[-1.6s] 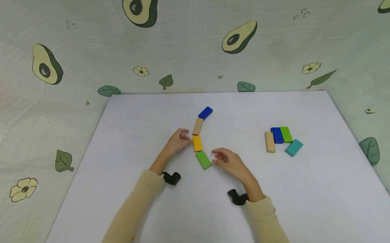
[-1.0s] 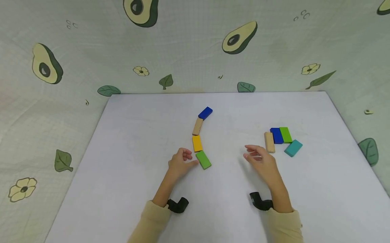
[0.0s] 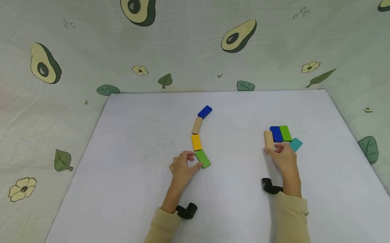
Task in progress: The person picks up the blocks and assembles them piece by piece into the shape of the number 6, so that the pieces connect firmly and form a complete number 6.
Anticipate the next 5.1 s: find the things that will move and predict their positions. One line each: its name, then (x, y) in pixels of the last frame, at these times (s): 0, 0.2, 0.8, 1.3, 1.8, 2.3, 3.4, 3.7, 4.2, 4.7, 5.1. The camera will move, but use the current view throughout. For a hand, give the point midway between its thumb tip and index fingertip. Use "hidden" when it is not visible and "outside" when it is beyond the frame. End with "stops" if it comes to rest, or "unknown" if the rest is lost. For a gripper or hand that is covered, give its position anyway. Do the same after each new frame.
long natural wooden block: (269, 140) (269, 141) (268, 141) (267, 142) (260, 143) (247, 147) (224, 163) stops
right hand: (274, 148) (274, 148) (275, 151) (276, 150) (271, 147) (258, 150) (235, 163) stops

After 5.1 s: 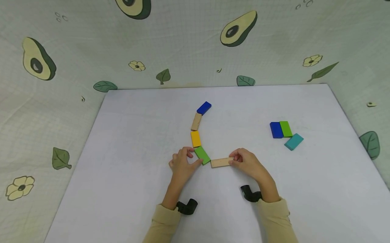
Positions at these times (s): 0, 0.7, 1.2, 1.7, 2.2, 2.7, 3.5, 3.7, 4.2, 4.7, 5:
teal block: (294, 142) (294, 142) (294, 142) (294, 142) (294, 141) (294, 142) (283, 145) (277, 145) (256, 147) (246, 149) (241, 149)
right hand: (233, 161) (260, 142) (288, 139) (304, 141) (303, 142) (302, 143) (290, 145) (283, 146) (260, 148) (249, 150) (245, 150)

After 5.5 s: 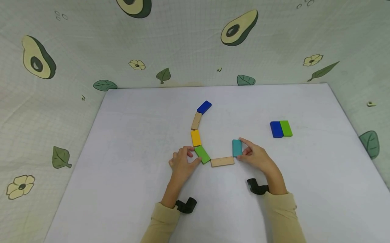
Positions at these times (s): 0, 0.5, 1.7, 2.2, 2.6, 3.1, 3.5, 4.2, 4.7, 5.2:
left hand: (198, 156) (198, 156) (198, 155) (193, 147) (191, 136) stops
right hand: (242, 148) (242, 147) (243, 147) (257, 139) (275, 131) (288, 129) (292, 129) (293, 132) stops

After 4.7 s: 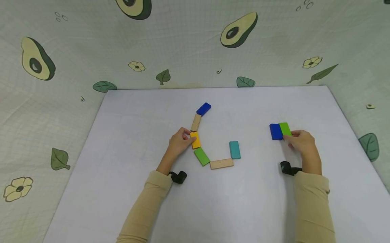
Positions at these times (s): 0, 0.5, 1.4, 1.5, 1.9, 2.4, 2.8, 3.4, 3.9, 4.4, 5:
green block: (285, 130) (286, 130) (270, 126) (263, 126) (242, 128) (229, 133) (227, 133) stops
right hand: (293, 136) (293, 137) (276, 133) (270, 132) (249, 134) (236, 136) stops

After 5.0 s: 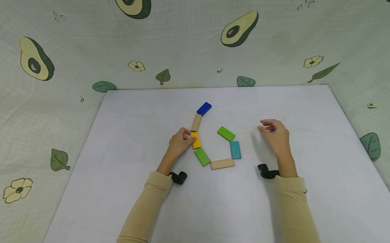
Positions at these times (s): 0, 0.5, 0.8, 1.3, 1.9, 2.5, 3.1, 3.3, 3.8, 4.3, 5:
blue block: (273, 130) (275, 131) (275, 131) (275, 131) (275, 131) (274, 132) (258, 128) (249, 126) (228, 124) (215, 127) (207, 132)
right hand: (264, 124) (278, 126) (281, 127) (282, 130) (282, 134) (281, 135) (265, 131) (256, 129) (235, 127) (220, 128) (210, 131)

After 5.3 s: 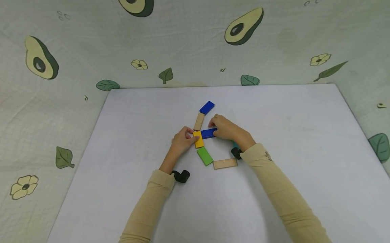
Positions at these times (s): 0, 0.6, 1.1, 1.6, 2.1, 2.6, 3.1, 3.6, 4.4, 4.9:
right hand: (213, 130) (212, 130) (212, 130) (217, 125) (231, 130) (227, 134) stops

